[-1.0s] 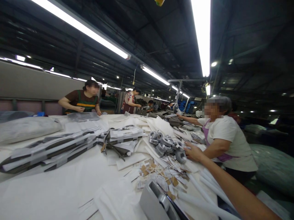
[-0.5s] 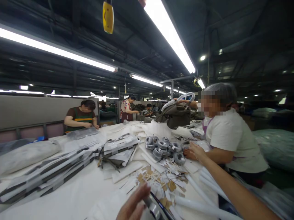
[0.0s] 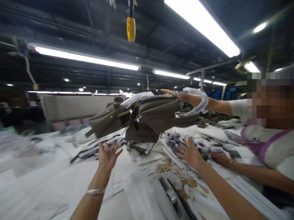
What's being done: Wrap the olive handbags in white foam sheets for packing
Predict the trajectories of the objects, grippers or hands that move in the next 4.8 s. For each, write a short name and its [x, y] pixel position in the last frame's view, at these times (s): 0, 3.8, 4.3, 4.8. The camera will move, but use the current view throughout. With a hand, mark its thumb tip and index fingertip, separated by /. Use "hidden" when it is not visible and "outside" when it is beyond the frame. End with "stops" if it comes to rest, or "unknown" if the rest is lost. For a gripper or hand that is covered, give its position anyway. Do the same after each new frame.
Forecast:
olive handbag with gold clasp: hidden [107, 170] [35, 214] hidden
left hand: [100, 143]/[108, 140] [81, 161]/[84, 161] unknown
right hand: [190, 137]/[182, 138] outside outside outside

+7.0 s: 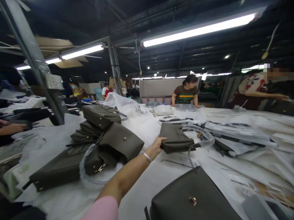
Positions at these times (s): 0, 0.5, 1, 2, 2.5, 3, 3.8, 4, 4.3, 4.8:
olive handbag with gold feet: [176, 137] [118, 112] [134, 126] stops
left hand: [167, 133]/[167, 133] [121, 111]/[118, 103] [139, 145]/[141, 137] [128, 212]/[133, 205] [144, 200]/[148, 187] unknown

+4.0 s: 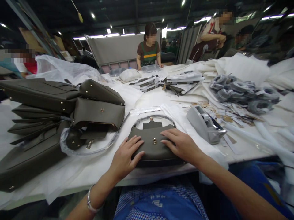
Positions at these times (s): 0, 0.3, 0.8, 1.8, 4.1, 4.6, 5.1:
white foam sheet: hidden hidden hidden hidden [133, 93] [141, 141] [149, 148]
left hand: [141, 152]/[143, 142] [141, 153]/[143, 144] [148, 164]/[149, 145] [152, 176]/[157, 154] unknown
right hand: [163, 141]/[161, 135] [149, 143]/[155, 143] [166, 158]/[159, 144] [156, 147]/[150, 146] [137, 83]/[138, 83] [148, 156]/[148, 153] [152, 154]/[145, 143]

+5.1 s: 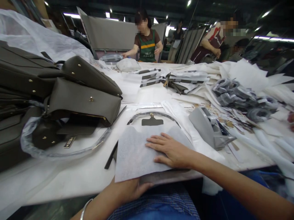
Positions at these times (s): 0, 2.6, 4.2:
white foam sheet: [149, 152] [153, 141] [153, 138]
right hand: [153, 160]/[145, 145] [156, 156]/[153, 149] [156, 154]/[155, 153]

